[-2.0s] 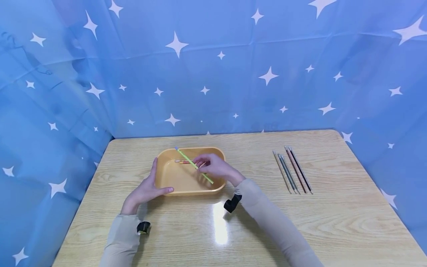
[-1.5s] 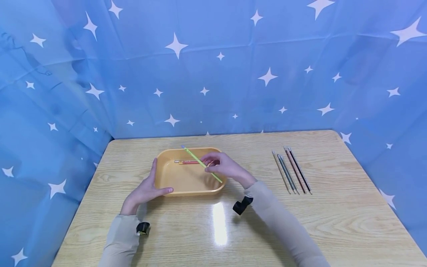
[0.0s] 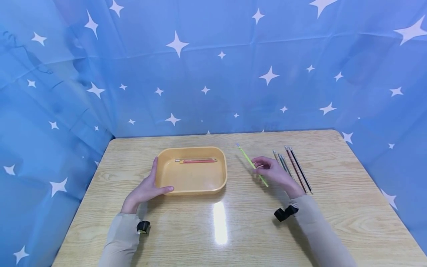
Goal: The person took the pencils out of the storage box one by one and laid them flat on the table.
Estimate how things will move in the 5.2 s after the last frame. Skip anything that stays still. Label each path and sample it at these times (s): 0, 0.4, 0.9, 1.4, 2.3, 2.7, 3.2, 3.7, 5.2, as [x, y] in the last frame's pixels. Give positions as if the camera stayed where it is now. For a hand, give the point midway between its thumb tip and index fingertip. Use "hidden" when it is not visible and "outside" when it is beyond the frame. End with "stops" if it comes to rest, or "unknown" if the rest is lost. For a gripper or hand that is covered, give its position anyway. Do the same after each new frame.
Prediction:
lime green pencil: [253, 165] [269, 166] [286, 166] [301, 169] [307, 170] stops
right hand: [258, 167] [275, 167] [292, 167] [306, 169] [312, 172] [312, 172] [311, 169] [299, 165] [237, 162]

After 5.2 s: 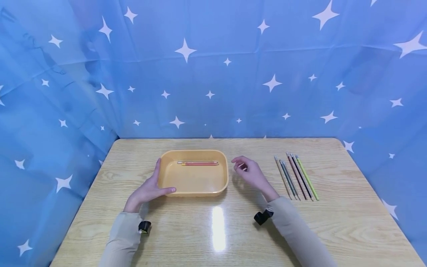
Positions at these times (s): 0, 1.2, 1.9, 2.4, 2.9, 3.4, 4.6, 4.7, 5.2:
coral pink pencil with yellow eraser: [199, 165] [199, 165] [200, 169] [199, 171] [197, 174] [198, 174] [219, 162] [223, 164] [247, 165]
right hand: [239, 165] [203, 166] [204, 170] [205, 170] [202, 174] [201, 174] [226, 165] [230, 166] [253, 166]

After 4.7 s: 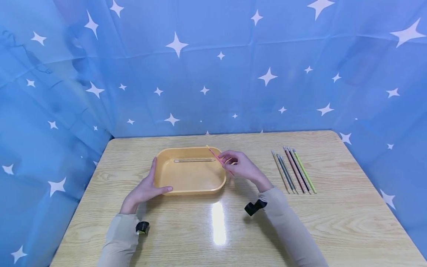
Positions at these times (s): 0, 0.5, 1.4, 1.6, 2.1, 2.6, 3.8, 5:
coral pink pencil with yellow eraser: [220, 161] [244, 162] [268, 168] [271, 169] [276, 172] [275, 172] stops
right hand: [227, 163] [250, 162] [273, 169] [277, 169] [283, 169] [282, 170] [267, 167] [213, 160]

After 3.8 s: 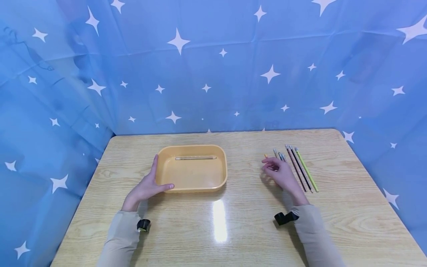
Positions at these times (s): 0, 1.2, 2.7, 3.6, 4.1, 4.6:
tan patterned pencil: [195, 158] [195, 158] [196, 161] [196, 167] stops
right hand: [268, 165] [214, 158] [199, 163] [204, 166] [202, 168] [198, 169]

